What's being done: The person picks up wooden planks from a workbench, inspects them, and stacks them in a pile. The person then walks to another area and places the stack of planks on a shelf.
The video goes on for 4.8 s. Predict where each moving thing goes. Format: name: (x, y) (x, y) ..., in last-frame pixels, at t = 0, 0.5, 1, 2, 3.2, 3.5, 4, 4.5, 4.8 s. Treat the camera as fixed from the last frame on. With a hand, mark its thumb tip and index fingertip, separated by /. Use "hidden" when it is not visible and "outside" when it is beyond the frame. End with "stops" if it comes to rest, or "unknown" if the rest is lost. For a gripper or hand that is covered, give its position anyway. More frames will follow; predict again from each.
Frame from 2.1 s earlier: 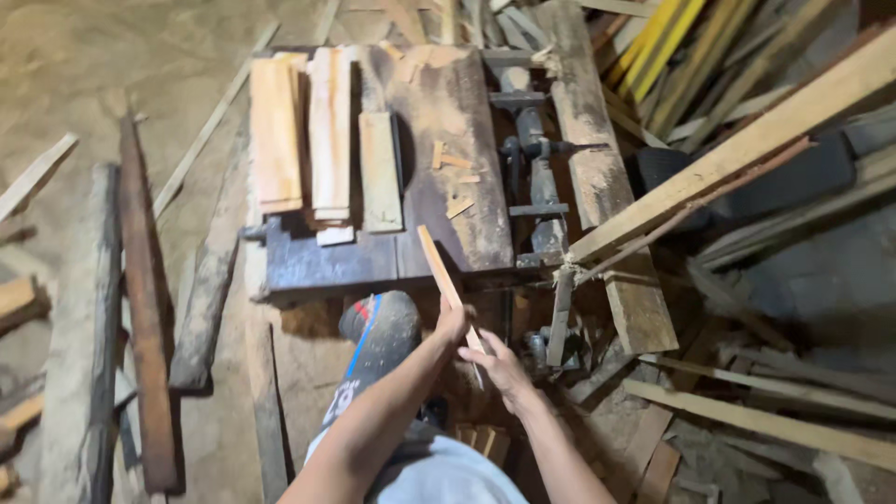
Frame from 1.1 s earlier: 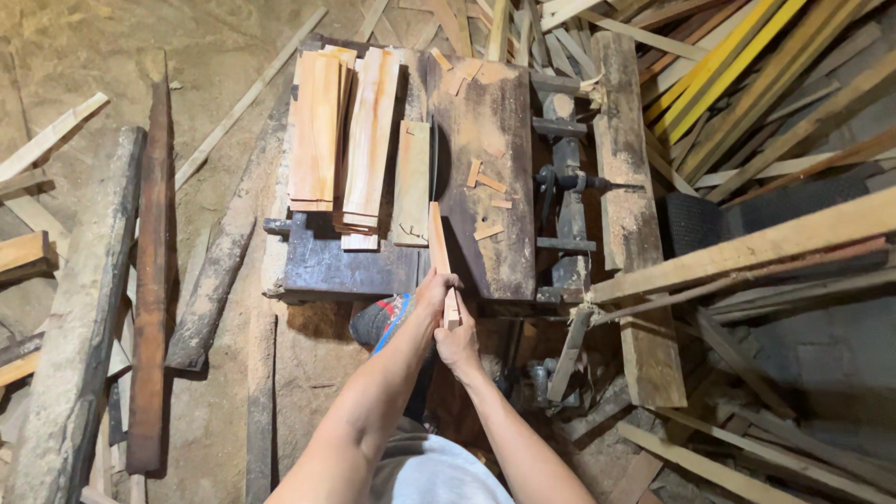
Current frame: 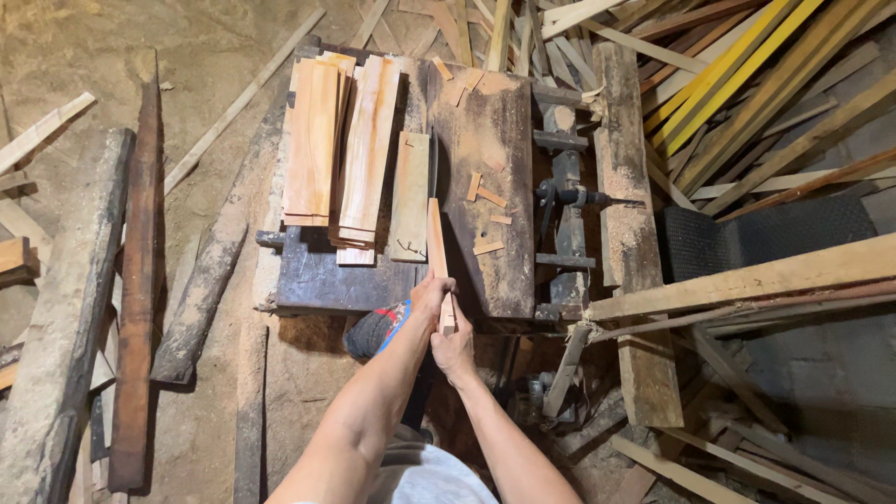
pale pinkish wooden plank: (440, 266) (440, 262) (441, 259) (440, 254) (471, 338) (468, 328) (461, 340) (449, 333) (443, 320)
left hand: (454, 287)/(451, 272) (454, 282)/(446, 264) (455, 279)/(449, 269) (453, 276)/(435, 259) (497, 341)/(481, 306) (479, 279)/(470, 292) (490, 339)/(459, 309) (464, 332)/(456, 313) (458, 331)/(450, 317)
right hand: (436, 332)/(444, 288) (435, 325)/(443, 283) (436, 324)/(446, 284) (436, 318)/(445, 278) (518, 314)/(482, 310) (500, 373)/(478, 358) (469, 409)/(459, 380) (443, 396)/(462, 353) (436, 389)/(455, 350)

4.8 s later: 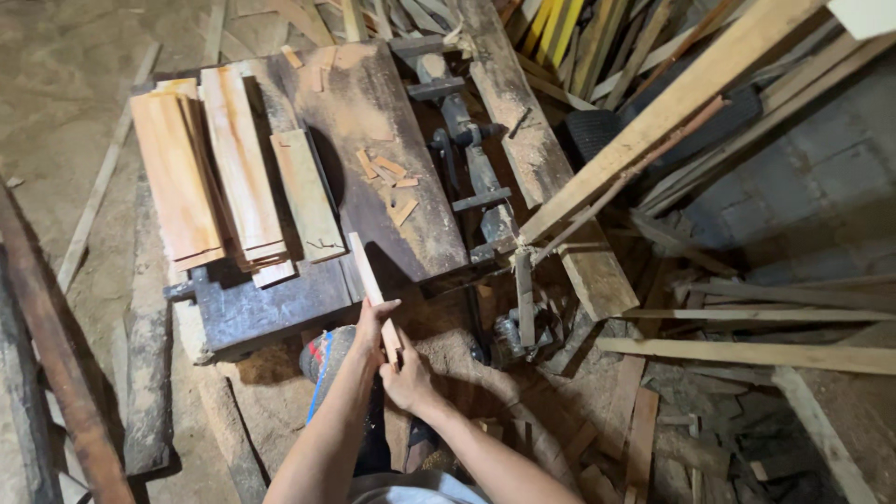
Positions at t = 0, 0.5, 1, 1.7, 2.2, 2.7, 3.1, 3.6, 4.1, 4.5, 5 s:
pale pinkish wooden plank: (375, 298) (372, 297) (359, 282) (355, 262) (352, 255) (352, 252) (351, 250) (348, 245) (345, 242) (345, 242) (354, 272)
left hand: (395, 303)/(385, 294) (394, 306)/(384, 298) (384, 292)/(377, 273) (380, 277)/(362, 266) (379, 273)/(363, 261) (379, 269)/(363, 260) (377, 267)/(363, 254) (372, 262)/(362, 248) (372, 259)/(358, 244) (372, 258)/(355, 249) (379, 286)/(372, 270)
right hand: (388, 364)/(394, 322) (386, 369)/(389, 321) (381, 351)/(379, 301) (381, 332)/(373, 284) (376, 327)/(369, 277) (375, 322)/(368, 274) (374, 318)/(366, 272) (368, 312)/(361, 268) (362, 309)/(356, 265) (363, 310)/(356, 266) (375, 345)/(368, 293)

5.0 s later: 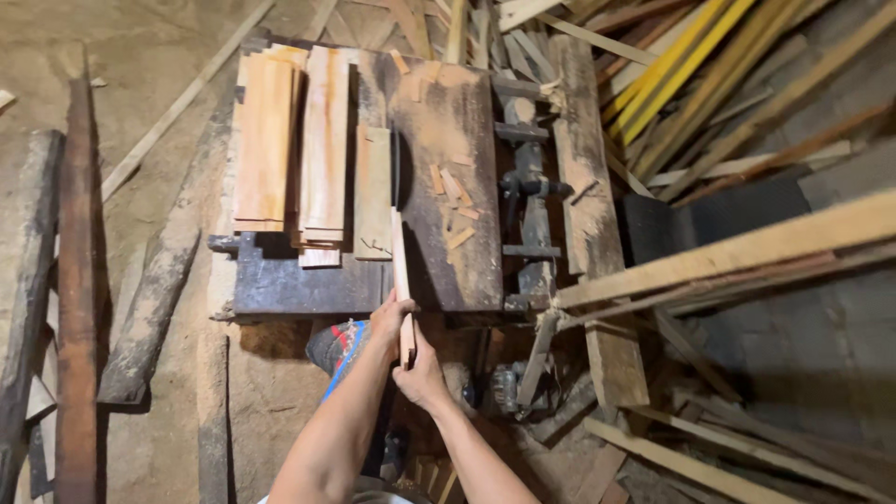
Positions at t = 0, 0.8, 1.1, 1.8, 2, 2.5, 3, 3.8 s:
pale pinkish wooden plank: (402, 287) (458, 320) (458, 333) (412, 312) (371, 314) (291, 230) (262, 151) (261, 126)
left hand: (416, 306)/(413, 287) (447, 318)/(447, 321) (442, 331)/(448, 328) (391, 278)/(398, 292) (352, 270)/(359, 266) (301, 280)/(291, 250) (261, 237)/(261, 236) (246, 239)/(254, 240)
right hand: (399, 366)/(408, 312) (450, 367)/(457, 348) (460, 349)/(464, 341) (442, 371)/(445, 351) (421, 383)/(416, 355) (328, 277)/(321, 265) (290, 235)/(301, 220) (299, 234)/(310, 224)

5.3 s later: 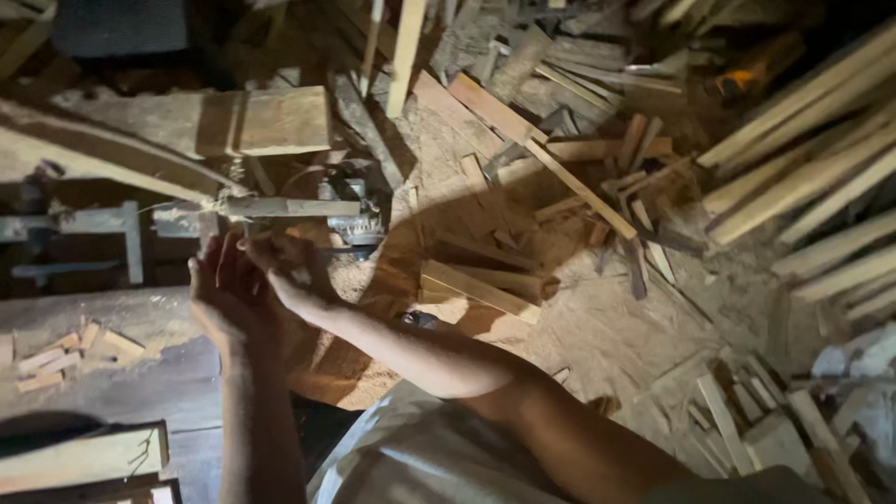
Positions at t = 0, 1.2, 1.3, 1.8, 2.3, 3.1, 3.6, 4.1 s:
left hand: (189, 262)/(217, 230) (109, 262)/(125, 238) (112, 263)/(126, 242) outside outside outside outside outside
right hand: (251, 244)/(246, 245) (156, 209)/(144, 212) (151, 206)/(141, 208) outside outside outside (108, 499)/(91, 501) outside

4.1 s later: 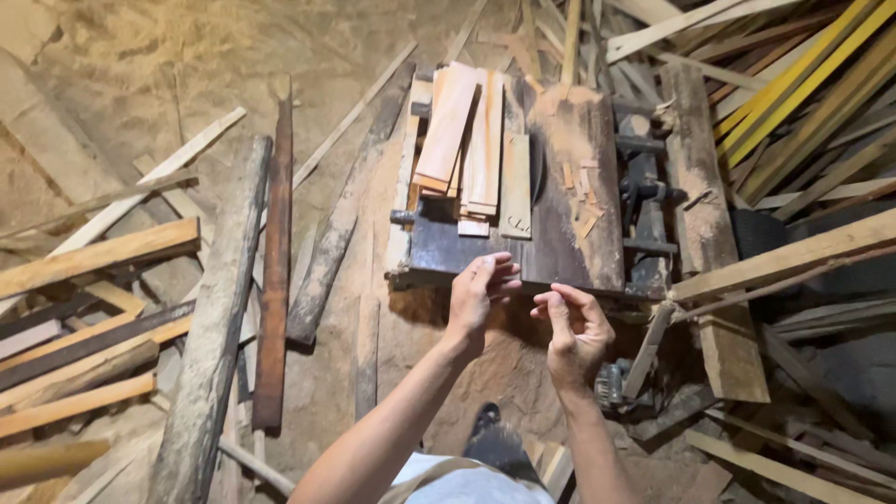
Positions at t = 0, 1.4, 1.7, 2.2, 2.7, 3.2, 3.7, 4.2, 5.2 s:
pale pinkish wooden plank: (447, 125) (447, 125) (447, 125) (447, 125) (447, 125) (447, 130) (448, 138) (445, 141) (433, 145)
left hand: (489, 259)/(508, 257) (417, 237)/(430, 235) (400, 249)/(418, 247) (365, 194)/(391, 196) (387, 166)/(393, 170) (414, 156)/(402, 166) (437, 163)/(424, 172) (433, 169)/(426, 173) (413, 166)/(421, 174)
right hand: (556, 296)/(555, 287) (492, 246)/(478, 248) (513, 252)/(486, 255) (509, 205)/(480, 211) (466, 199)/(468, 197) (445, 177)/(469, 179) (446, 167)/(466, 164) (437, 170)/(447, 182) (447, 174)/(438, 190)

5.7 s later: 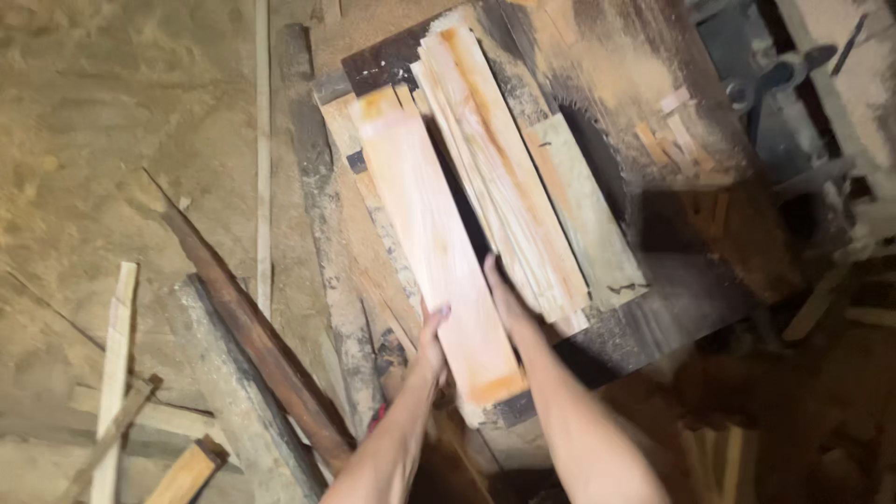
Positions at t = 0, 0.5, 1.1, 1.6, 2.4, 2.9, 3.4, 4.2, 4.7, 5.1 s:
pale pinkish wooden plank: (442, 256) (469, 314) (446, 272) (433, 232) (457, 302) (435, 369) (507, 412) outside outside outside
stack of orange-tinted wooden planks: (435, 249) (455, 300) (438, 264) (430, 237) (445, 310) (430, 377) (513, 434) outside outside outside
left hand: (446, 307)/(433, 278) (459, 330)/(420, 307) (429, 264)/(428, 248) (421, 233)/(394, 228) (406, 295)/(444, 290) (402, 344)/(424, 328) (456, 366)/(482, 337) outside outside outside
right hand: (493, 254)/(468, 269) (553, 393)/(518, 395) (529, 366)/(501, 358) (527, 328)/(508, 340) (476, 305)/(477, 269) (437, 352)/(441, 317) (542, 437)/(545, 315) outside outside outside

